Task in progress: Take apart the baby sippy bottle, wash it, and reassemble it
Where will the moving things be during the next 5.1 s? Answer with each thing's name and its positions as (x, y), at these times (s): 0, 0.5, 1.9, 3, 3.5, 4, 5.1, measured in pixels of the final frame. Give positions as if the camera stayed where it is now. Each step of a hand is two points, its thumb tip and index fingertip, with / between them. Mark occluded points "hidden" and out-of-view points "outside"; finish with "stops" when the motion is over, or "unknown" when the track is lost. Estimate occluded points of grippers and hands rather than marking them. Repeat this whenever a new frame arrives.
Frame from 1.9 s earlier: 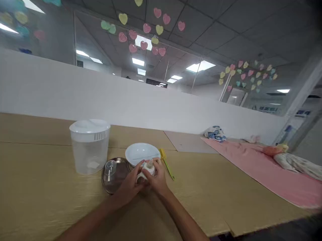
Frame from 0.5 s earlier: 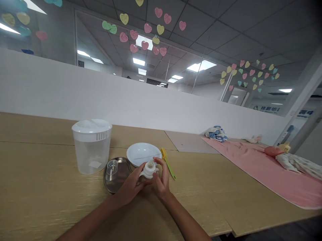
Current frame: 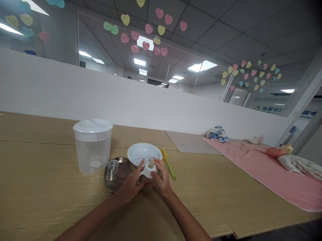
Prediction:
clear dome bottle cap: (113, 167) (113, 167) (143, 174) (151, 164) (150, 164) (150, 163) (162, 161)
left hand: (147, 179)/(144, 159) (146, 176)/(136, 154) (140, 186)/(143, 180) (143, 178)/(146, 163) (144, 177)/(146, 163) (144, 179)/(145, 165) (144, 182)/(147, 166)
right hand: (151, 172)/(150, 163) (148, 171)/(151, 164) (147, 183)/(149, 172) (151, 170)/(156, 156) (151, 170)/(156, 156) (150, 171)/(156, 157) (160, 167)/(168, 157)

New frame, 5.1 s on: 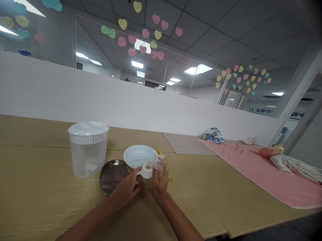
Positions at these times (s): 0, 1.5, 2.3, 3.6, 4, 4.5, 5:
clear dome bottle cap: (158, 163) (135, 157) stops
white screw collar ring: (147, 170) (148, 170) (148, 169) (149, 169) (166, 157) (172, 158) (168, 155)
clear silicone nipple: (148, 166) (148, 165) (148, 165) (151, 163) (168, 157) (177, 158) (173, 155)
left hand: (140, 184)/(143, 168) (141, 185)/(143, 168) (144, 187)/(148, 170) stops
right hand: (156, 169)/(164, 158) (144, 172)/(147, 165) (146, 173)/(151, 160) (152, 169)/(150, 161) (161, 159)/(168, 153) (168, 156)/(170, 157) (163, 152)/(169, 154)

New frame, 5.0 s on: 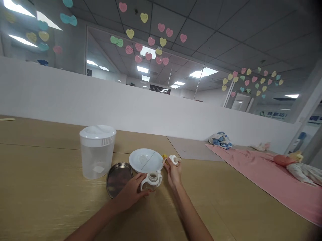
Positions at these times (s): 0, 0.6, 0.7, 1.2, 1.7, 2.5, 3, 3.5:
white screw collar ring: (174, 160) (156, 161) (157, 160) (159, 159) (161, 158) (162, 157) (157, 165) (157, 167)
clear silicone nipple: (178, 160) (157, 160) (158, 159) (162, 159) hidden hidden hidden hidden
left hand: (150, 192)/(153, 176) (150, 191)/(153, 176) (150, 191)/(152, 176) (150, 191)/(152, 176) (150, 191)/(152, 176) (149, 193)/(150, 173) (112, 155)/(82, 151) (110, 156)/(81, 152)
right hand: (168, 157)/(174, 158) (153, 163)/(156, 156) (154, 163)/(156, 157) (158, 161)/(160, 158) (162, 162)/(159, 157) (157, 163)/(157, 152) (158, 165)/(156, 160) (158, 166)/(155, 165)

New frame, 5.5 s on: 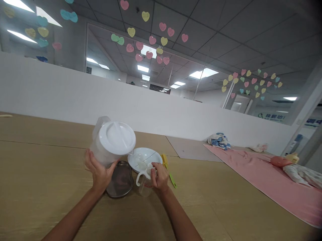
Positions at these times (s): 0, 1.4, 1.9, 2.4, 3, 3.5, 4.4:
clear pitcher with white lid: (112, 143) (114, 145) (106, 145) (98, 146) (98, 150) stops
yellow sponge brush with green handle: (169, 169) (169, 169) (169, 169) (167, 163) (168, 163) (167, 163) (162, 155)
left hand: (117, 159)/(90, 150) (119, 160)/(98, 150) unknown
right hand: (153, 170)/(151, 165) (146, 174)/(149, 165) (148, 174)/(149, 165) (168, 163)/(169, 161) (170, 171)/(168, 167) (169, 171)/(168, 166) (164, 163)/(162, 155)

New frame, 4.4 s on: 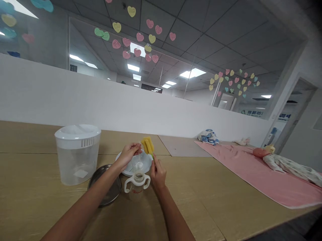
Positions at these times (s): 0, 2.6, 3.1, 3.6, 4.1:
clear dome bottle cap: hidden hidden (130, 158) (133, 149) (141, 152)
straw with white weighted ball: (139, 155) (107, 195) stops
right hand: (154, 163)/(152, 154) (158, 160)/(160, 158) (156, 161)/(156, 159) (153, 164)/(150, 162) (153, 166)/(150, 162)

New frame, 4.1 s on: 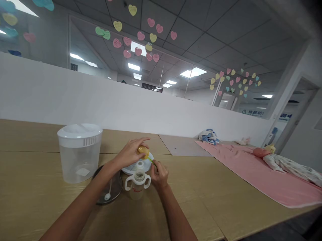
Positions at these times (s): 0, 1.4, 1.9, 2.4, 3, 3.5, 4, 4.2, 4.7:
clear dome bottle cap: (142, 151) hidden hidden (104, 177) stops
clear silicone nipple: hidden hidden hidden hidden (137, 154) (126, 167) (114, 183) stops

